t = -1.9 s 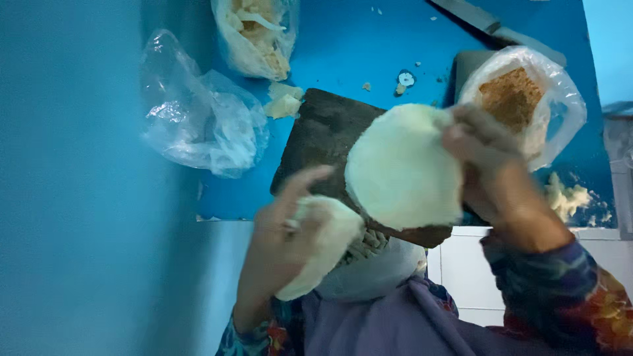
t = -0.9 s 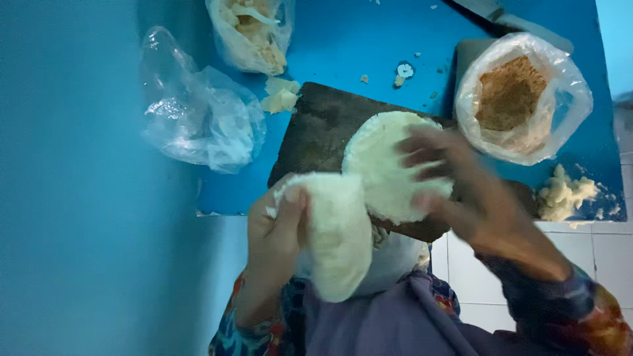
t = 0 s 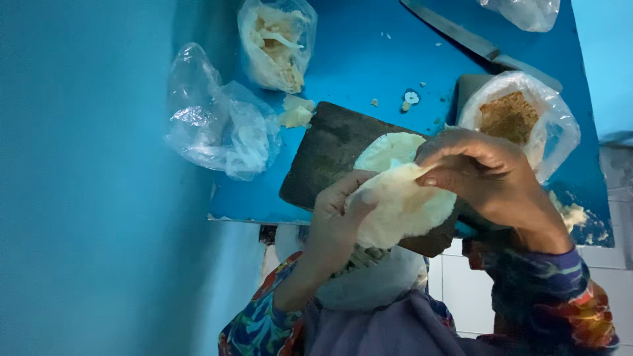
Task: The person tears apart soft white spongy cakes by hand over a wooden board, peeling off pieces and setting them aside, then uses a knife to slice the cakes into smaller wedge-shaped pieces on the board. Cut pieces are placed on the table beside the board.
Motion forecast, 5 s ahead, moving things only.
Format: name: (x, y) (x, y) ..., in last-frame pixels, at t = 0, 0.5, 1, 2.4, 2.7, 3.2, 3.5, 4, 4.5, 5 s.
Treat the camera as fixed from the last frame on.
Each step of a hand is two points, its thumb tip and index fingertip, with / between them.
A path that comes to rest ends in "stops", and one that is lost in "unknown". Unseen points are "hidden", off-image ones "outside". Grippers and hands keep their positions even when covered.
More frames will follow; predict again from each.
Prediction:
bunch of thin white round wrappers: (401, 205) (386, 177) (392, 188) (373, 189) (325, 185) (259, 234) (339, 234) (364, 253) (374, 258) (380, 263)
thin white round wrapper: hidden hidden hidden (445, 199) (440, 195) (490, 204) (411, 184) (409, 187) (400, 192) (399, 194)
left hand: (371, 194)/(387, 185) (377, 188)/(377, 190) (382, 196)/(390, 196) (337, 192)/(343, 183) (285, 195)/(290, 174) (215, 189)/(220, 171) (337, 213)/(344, 187) (370, 226)/(371, 200) (381, 229)/(385, 208) (387, 238)/(389, 217)
right hand: (433, 178)/(427, 159) (399, 195)/(405, 176) (420, 189)/(414, 180) (464, 169)/(463, 155) (494, 172)/(492, 160) (496, 164)/(477, 153) (444, 148)/(432, 155) (437, 159)/(425, 159) (402, 159)/(392, 142) (391, 157)/(381, 138)

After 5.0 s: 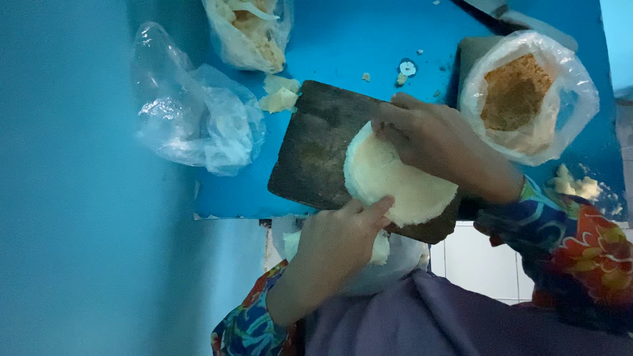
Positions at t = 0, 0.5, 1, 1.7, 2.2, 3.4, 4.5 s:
bunch of thin white round wrappers: (379, 248) (377, 249) (348, 215) (412, 174) (394, 162) (394, 168) (395, 163)
thin white round wrapper: (396, 176) (396, 177) (407, 153) (407, 153) hidden hidden hidden
left hand: (385, 222)/(386, 199) (382, 224)/(388, 198) (306, 169)/(337, 168) (371, 173)/(385, 155) (400, 191)/(411, 155) (353, 168)/(360, 128) (361, 184)/(355, 151)
right hand: (387, 134)/(374, 113) (378, 127)/(375, 117) (400, 219)/(381, 176) (439, 121)/(437, 110) (421, 151)/(419, 131) (419, 158)/(425, 141) (411, 152)/(419, 140)

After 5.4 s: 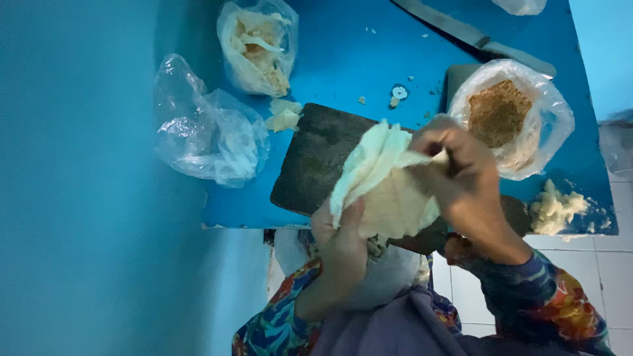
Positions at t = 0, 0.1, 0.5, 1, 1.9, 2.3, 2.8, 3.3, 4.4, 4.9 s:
bunch of thin white round wrappers: (384, 180) (386, 176) (387, 177) (382, 178) (384, 182) (379, 178) (381, 180) (379, 181) (295, 231) (376, 245)
thin white round wrapper: hidden hidden hidden hidden hidden hidden hidden hidden (414, 174) (399, 183)
left hand: (358, 196)/(362, 174) (357, 201)/(357, 171) (337, 183)/(350, 167) (384, 199)/(359, 169) (367, 191)/(364, 185) (376, 195)/(372, 191) (377, 197)/(373, 192) (356, 195)/(355, 185) (286, 196)/(288, 174) (380, 234)/(377, 217)
right hand: (410, 165)/(413, 151) (414, 164)/(417, 153) (424, 153)/(428, 137) (399, 175)/(400, 163) (400, 183)/(403, 161) (395, 183)/(400, 165) (394, 185)/(403, 166) (394, 187)/(402, 161) (445, 140)/(432, 135) (432, 166)/(427, 153)

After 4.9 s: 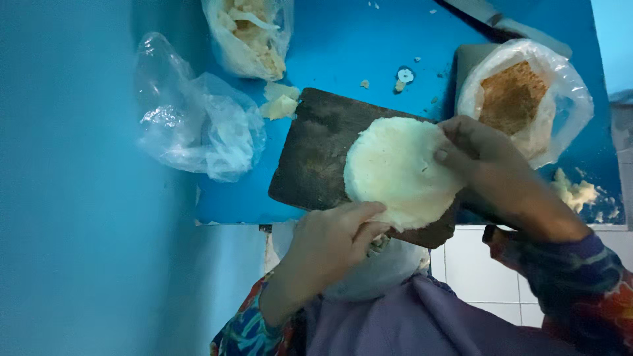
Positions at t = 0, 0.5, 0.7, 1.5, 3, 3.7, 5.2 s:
bunch of thin white round wrappers: (379, 237) (375, 237) (373, 241) (407, 177) (390, 160) (335, 167) (379, 237)
thin white round wrapper: (404, 172) (402, 173) (400, 169) (374, 139) hidden hidden hidden
thin white round wrapper: hidden hidden hidden hidden hidden (451, 134) (399, 178)
left hand: (383, 226)/(379, 208) (378, 225)/(377, 208) (379, 231)/(378, 215) (359, 174)/(386, 164) (360, 165)/(377, 174) (287, 181)/(293, 163) (387, 237)/(389, 218)
right hand: (437, 153)/(432, 139) (447, 166)/(447, 142) (406, 222)/(401, 192) (436, 147)/(433, 135) (424, 153)/(429, 141) (494, 118)/(491, 96) (397, 137)/(386, 118)

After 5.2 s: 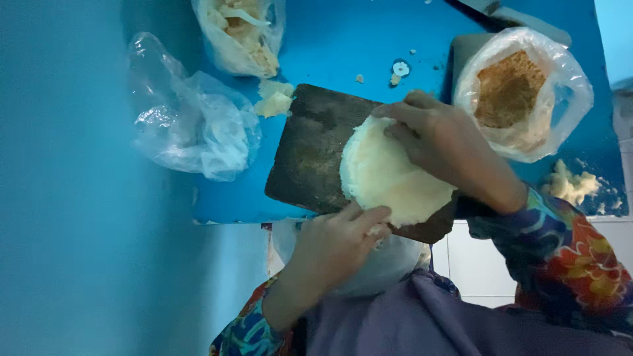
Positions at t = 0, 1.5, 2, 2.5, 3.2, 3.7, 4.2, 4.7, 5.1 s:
bunch of thin white round wrappers: (377, 232) (366, 231) (386, 211) (408, 172) (391, 184) (407, 188) (417, 186) (431, 173) (469, 167)
thin white round wrapper: (396, 173) (401, 166) (387, 137) stops
left hand: (385, 233)/(387, 213) (377, 235)/(378, 207) (351, 188)/(363, 179) (368, 177)/(379, 148) (373, 160)/(389, 162) (366, 167)/(374, 161) (391, 188)/(394, 179) (390, 179)/(372, 132) (377, 171)/(398, 136)
right hand: (394, 132)/(382, 113) (458, 212)/(437, 192) (403, 203)/(398, 184) (449, 137)/(443, 126) (416, 162)/(407, 140) (429, 154)/(418, 144) (434, 152)/(424, 148) (459, 127)/(456, 121) (475, 110)/(483, 103)

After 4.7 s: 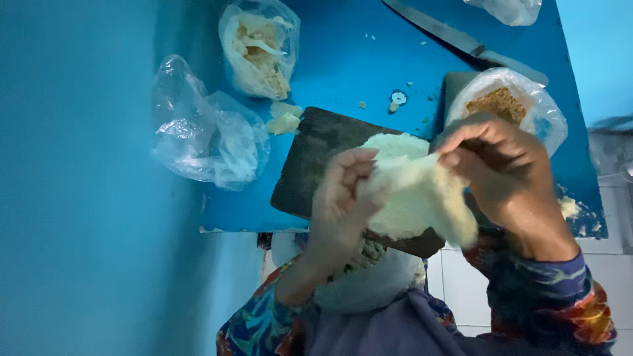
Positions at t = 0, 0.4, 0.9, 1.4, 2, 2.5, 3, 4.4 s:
bunch of thin white round wrappers: (425, 193) (459, 189) (440, 182) (416, 189) (409, 189) (402, 174) (408, 183) (416, 200)
left hand: (389, 197)/(373, 155) (377, 189)/(396, 160) (387, 199)/(391, 198) (384, 193)/(395, 192) (314, 162)/(386, 153) (371, 180)/(388, 153) (392, 196)/(404, 174) (395, 186)/(401, 177)
right hand: (450, 154)/(447, 148) (464, 140)/(470, 134) (463, 124)/(467, 116) (437, 157)/(432, 142) (472, 150)/(470, 135) (434, 192)/(439, 179) (441, 187)/(436, 180) (425, 189)/(426, 173)

